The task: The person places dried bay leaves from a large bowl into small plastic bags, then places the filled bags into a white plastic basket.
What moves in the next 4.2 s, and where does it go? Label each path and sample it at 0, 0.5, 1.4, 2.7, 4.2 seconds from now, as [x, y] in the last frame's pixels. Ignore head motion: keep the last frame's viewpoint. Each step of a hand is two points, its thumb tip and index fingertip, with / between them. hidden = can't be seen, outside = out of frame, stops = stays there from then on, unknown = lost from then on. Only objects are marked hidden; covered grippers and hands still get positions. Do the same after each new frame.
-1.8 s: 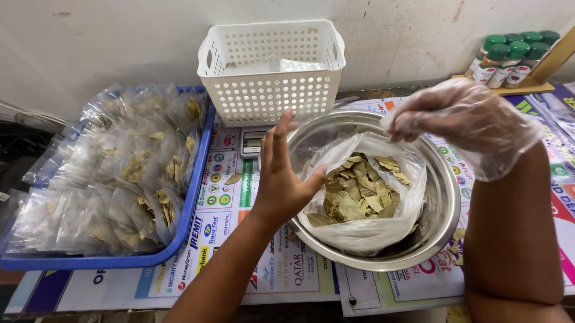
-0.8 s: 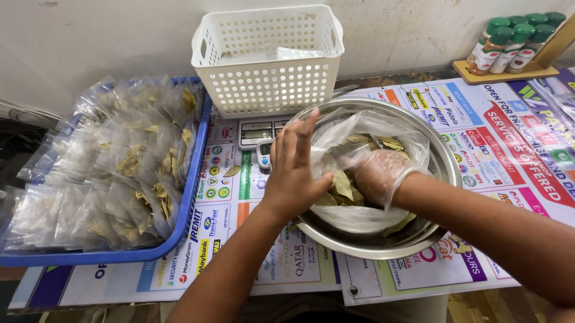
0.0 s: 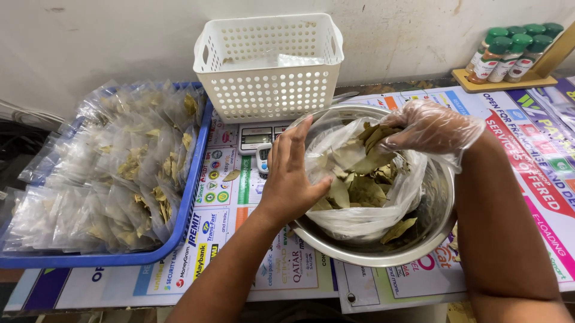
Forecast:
small clear plastic bag: [325, 153] [329, 151] [331, 155] [343, 160] [339, 160]
bunch of dried bay leaves: [376, 144] [389, 114] [392, 125] [377, 148] [368, 148]
left hand: [328, 179]/[309, 117] [329, 180]/[312, 119] [334, 183]/[319, 123] [334, 192]/[329, 128] [325, 180]/[330, 147]
right hand: [379, 145]/[372, 137] [401, 115]/[384, 110] [402, 130]/[398, 122] [387, 144]/[378, 140] [374, 146]/[359, 131]

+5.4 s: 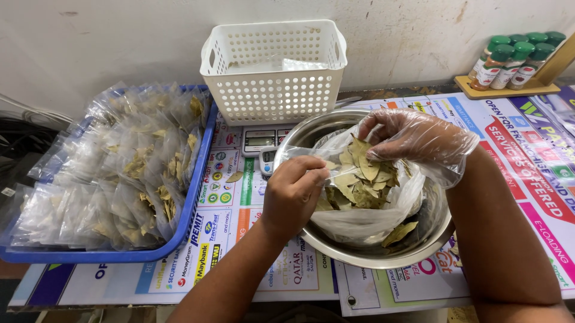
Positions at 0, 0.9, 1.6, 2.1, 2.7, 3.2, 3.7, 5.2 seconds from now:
small clear plastic bag: [340, 169] [359, 170] [362, 176] [357, 165] [351, 173] [338, 181] [335, 183] [328, 157]
bunch of dried bay leaves: [364, 157] [389, 141] [370, 124] [363, 137] [350, 164] [338, 181] [335, 183] [328, 157]
left hand: [323, 172]/[327, 174] [347, 176]/[342, 174] [345, 176]/[340, 175] [340, 165]/[336, 165] [337, 161]/[340, 160] [333, 155]/[337, 152] [333, 158]/[334, 153] [325, 152]/[329, 136]
right hand: [369, 158]/[362, 146] [406, 132]/[395, 111] [389, 119]/[388, 98] [371, 134]/[371, 116] [370, 142]/[359, 142] [355, 165]/[349, 168] [350, 171]/[341, 175] [353, 158]/[337, 153]

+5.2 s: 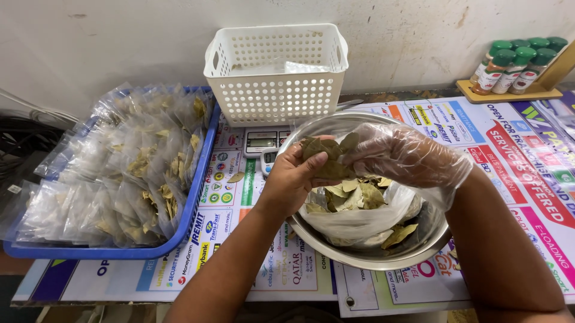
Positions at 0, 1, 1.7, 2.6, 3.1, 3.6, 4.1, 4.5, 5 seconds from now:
small clear plastic bag: [329, 158] [321, 140] [342, 152] [339, 160] [335, 166] [320, 145] [320, 145] [320, 144] [326, 150]
bunch of dried bay leaves: [329, 158] [321, 140] [339, 152] hidden hidden hidden hidden hidden hidden
bunch of dried bay leaves: hidden hidden [382, 114] [346, 152] hidden hidden hidden hidden hidden
bunch of dried bay leaves: hidden hidden hidden hidden hidden hidden [363, 171] [392, 133] [416, 91]
left hand: [326, 153]/[330, 138] [309, 145]/[308, 130] [331, 167]/[336, 152] [326, 157]/[336, 146] [336, 166]/[344, 153] [312, 142]/[324, 132] [320, 150]/[324, 135] [317, 156]/[320, 136] [327, 164]/[328, 144]
right hand: [354, 160]/[337, 154] [385, 181]/[379, 174] [370, 131]/[370, 121] [350, 150]/[338, 144] [350, 145]/[339, 141] [383, 198]/[353, 166] [377, 193]/[365, 186] [402, 138]/[389, 126] [415, 98]/[423, 91]

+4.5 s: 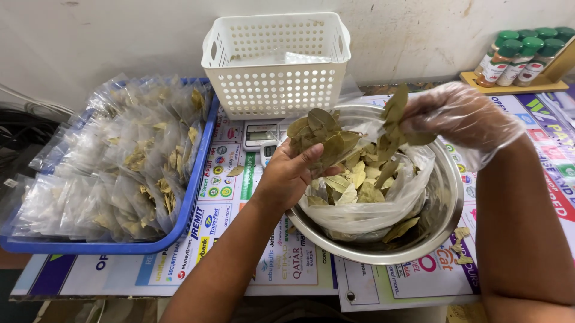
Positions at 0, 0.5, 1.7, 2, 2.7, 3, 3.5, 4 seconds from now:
small clear plastic bag: [323, 137] [329, 143] [334, 150] [331, 154] [335, 146] [337, 153] [339, 157] [328, 139]
bunch of dried bay leaves: [397, 126] [424, 82] [383, 109] [377, 121] [351, 146] hidden hidden hidden
left hand: [320, 149]/[323, 128] [331, 158]/[331, 138] [344, 164]/[348, 148] [343, 158]/[345, 148] [330, 155]/[331, 136] [343, 163]/[342, 148] [344, 163]/[349, 151] [319, 152]/[324, 135]
right hand: [407, 131]/[394, 118] [423, 90]/[431, 82] [359, 132]/[367, 131] [361, 135]/[362, 128] [396, 118]/[389, 121] [344, 167]/[352, 169] [354, 150]/[350, 143] [401, 116]/[384, 97]

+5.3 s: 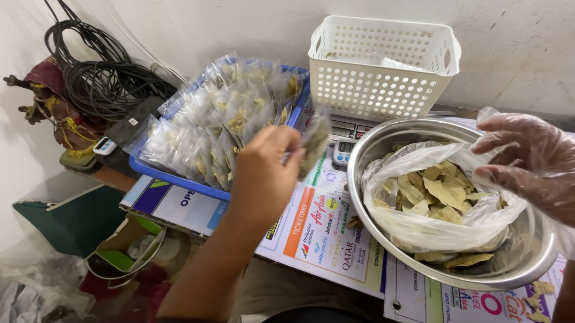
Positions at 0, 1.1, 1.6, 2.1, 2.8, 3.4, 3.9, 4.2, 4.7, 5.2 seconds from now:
small clear plastic bag: [313, 144] [251, 150] [252, 163] stops
small clear plastic bag: hidden hidden hidden [422, 64] [420, 42] [441, 151] [428, 146] [438, 147] [433, 154] [425, 152]
left hand: [300, 152]/[301, 152] [262, 172]/[268, 157] [371, 66]/[366, 56] [393, 63]/[420, 46] [431, 17]/[425, 23] [419, 163]/[423, 147] [414, 159]/[407, 153] [413, 161]/[409, 159] [420, 165]/[416, 157] [411, 144]/[410, 128]
right hand: [484, 176]/[483, 128] [481, 191]/[466, 149] [503, 186]/[483, 147] [522, 175]/[505, 137] [528, 171]/[517, 134] [464, 147]/[456, 146] [520, 131]/[503, 120] [505, 137]/[483, 117] [459, 160]/[452, 151] [463, 150]/[435, 152]

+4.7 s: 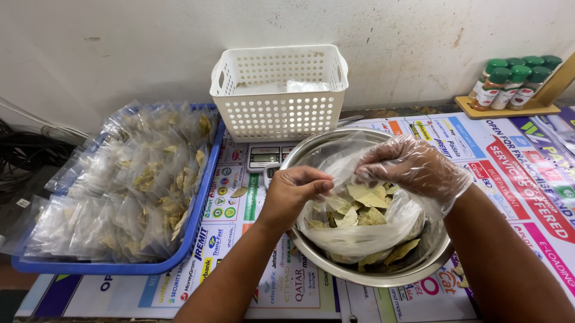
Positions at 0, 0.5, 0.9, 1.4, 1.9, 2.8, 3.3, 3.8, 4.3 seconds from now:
left hand: [333, 183]/[330, 175] [319, 166]/[316, 151] [345, 205]/[333, 147] [334, 187]/[334, 167] [356, 206]/[333, 149] [343, 199]/[317, 140] stops
right hand: [364, 170]/[357, 163] [361, 164]/[342, 168] [371, 171]/[349, 168] [360, 198]/[345, 183] [347, 176]/[333, 178] [382, 174]/[370, 173] [340, 210]/[358, 197] [381, 189]/[374, 175] [371, 204]/[369, 169]

